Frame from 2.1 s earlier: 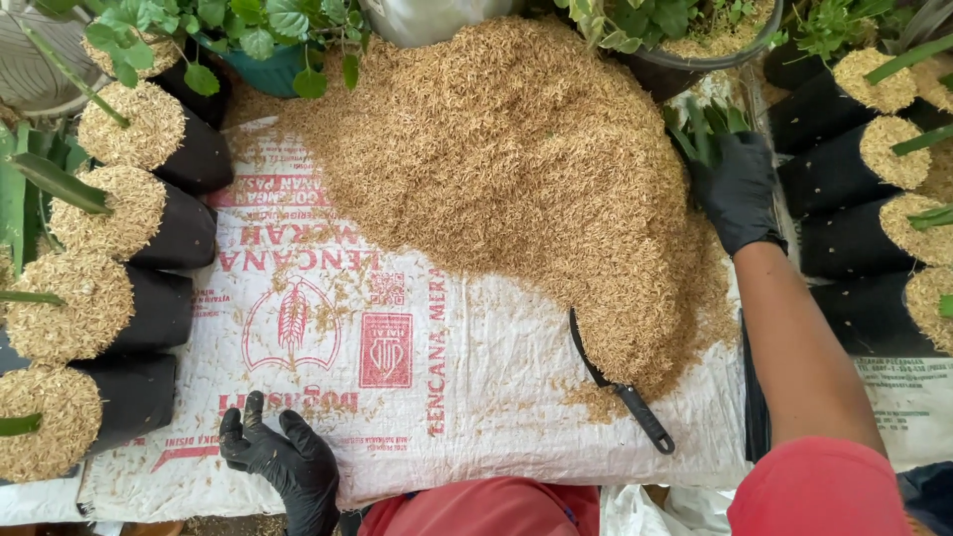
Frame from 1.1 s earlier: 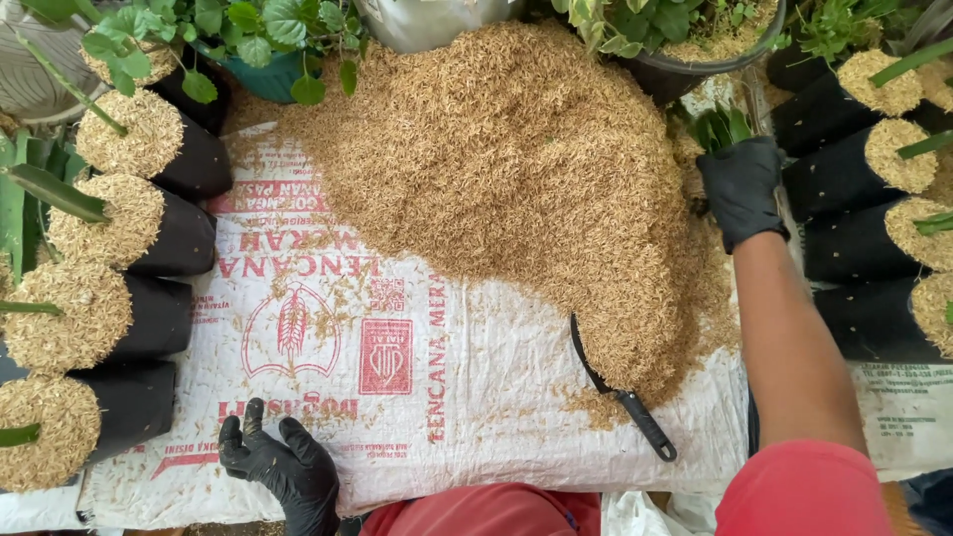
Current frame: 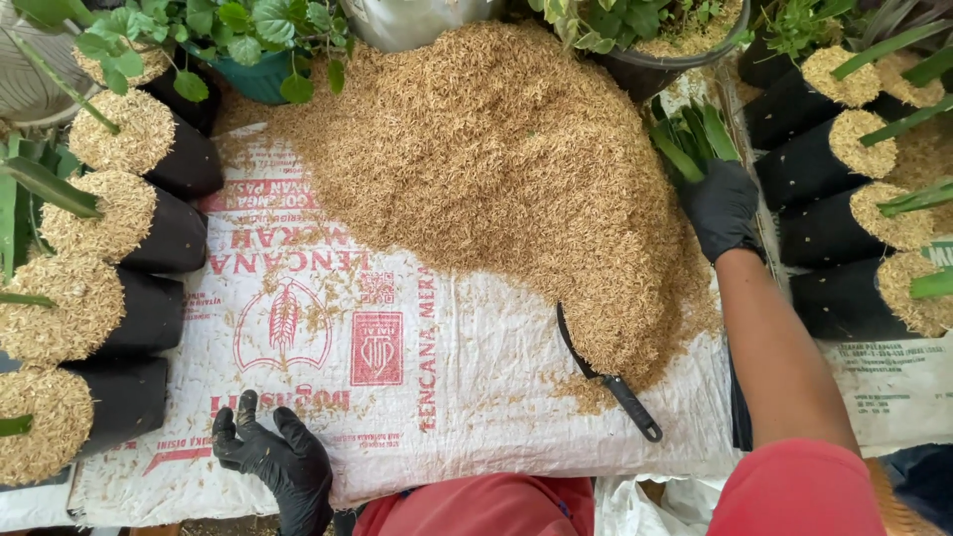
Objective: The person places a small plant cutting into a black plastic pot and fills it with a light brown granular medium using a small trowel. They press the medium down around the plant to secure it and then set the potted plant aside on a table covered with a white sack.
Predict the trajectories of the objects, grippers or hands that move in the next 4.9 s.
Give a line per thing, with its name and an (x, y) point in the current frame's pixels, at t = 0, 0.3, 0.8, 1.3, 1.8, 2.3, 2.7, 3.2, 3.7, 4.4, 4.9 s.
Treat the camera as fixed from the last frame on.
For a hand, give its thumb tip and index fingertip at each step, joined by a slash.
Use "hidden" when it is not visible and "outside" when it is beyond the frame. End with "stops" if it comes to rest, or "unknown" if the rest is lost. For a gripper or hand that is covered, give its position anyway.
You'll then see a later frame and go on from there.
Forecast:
small black garden trowel: (608, 378) (608, 378) (608, 380) (488, 313) (440, 238) (492, 296) (483, 261) (284, 167) (355, 148) (339, 95) (343, 211)
left hand: (276, 415)/(248, 406) (278, 410)/(246, 395) (282, 410)/(250, 394) (279, 410)/(250, 394) (281, 407)/(249, 391) (309, 395)/(273, 380) (317, 389)/(274, 373) (336, 383)/(271, 364) (330, 382)/(271, 365) (337, 381)/(277, 363) (339, 381)/(279, 361)
right hand: (681, 177)/(696, 180) (708, 180)/(737, 169) (616, 422)/(646, 407) (485, 351)/(483, 335) (437, 249)/(440, 267) (485, 313)/(475, 324) (470, 289)/(459, 291) (275, 179)/(271, 185) (344, 155)/(342, 159) (326, 91)/(319, 108) (328, 219)/(345, 245)

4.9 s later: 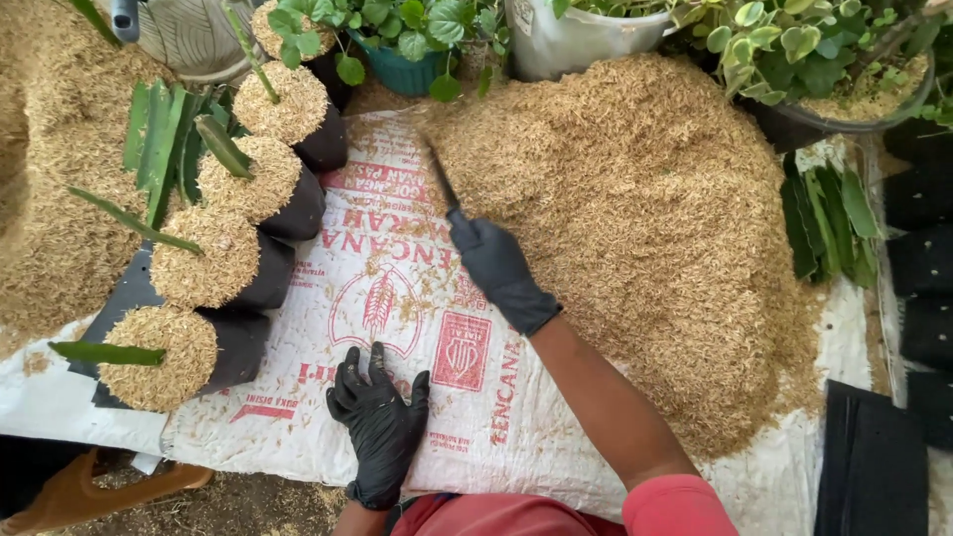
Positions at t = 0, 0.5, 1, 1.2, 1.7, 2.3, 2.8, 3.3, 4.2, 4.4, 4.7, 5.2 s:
small black garden trowel: (453, 210) (536, 211) (633, 214) (539, 303) (707, 177) (626, 345) (780, 379) (667, 392) (648, 315) (733, 316) (733, 352) (607, 324)
right hand: (451, 219)/(458, 246) (540, 215)/(551, 247) (640, 231)/(625, 256) (546, 319)/(560, 322) (714, 196)/(703, 211) (634, 358)/(634, 373) (781, 403)/(754, 408) (674, 413)/(663, 444) (666, 346)/(663, 340) (738, 341)/(731, 370) (736, 385)/(722, 377) (613, 342)/(620, 375)

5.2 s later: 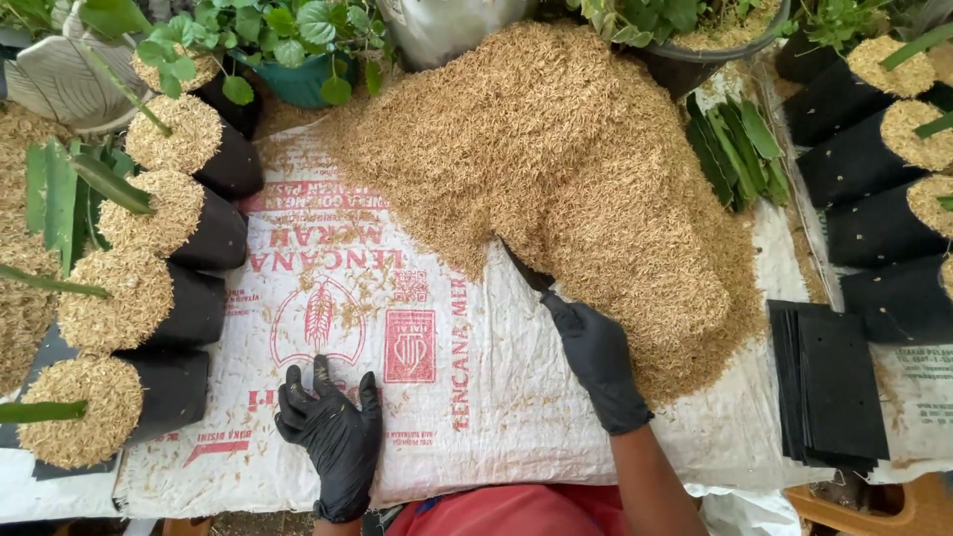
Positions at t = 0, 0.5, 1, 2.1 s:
small black garden trowel: (543, 290) (699, 297) (652, 332) (653, 383)
right hand: (549, 305)/(565, 337) (704, 332)/(689, 324) (672, 360)/(661, 362) (715, 404)/(724, 403)

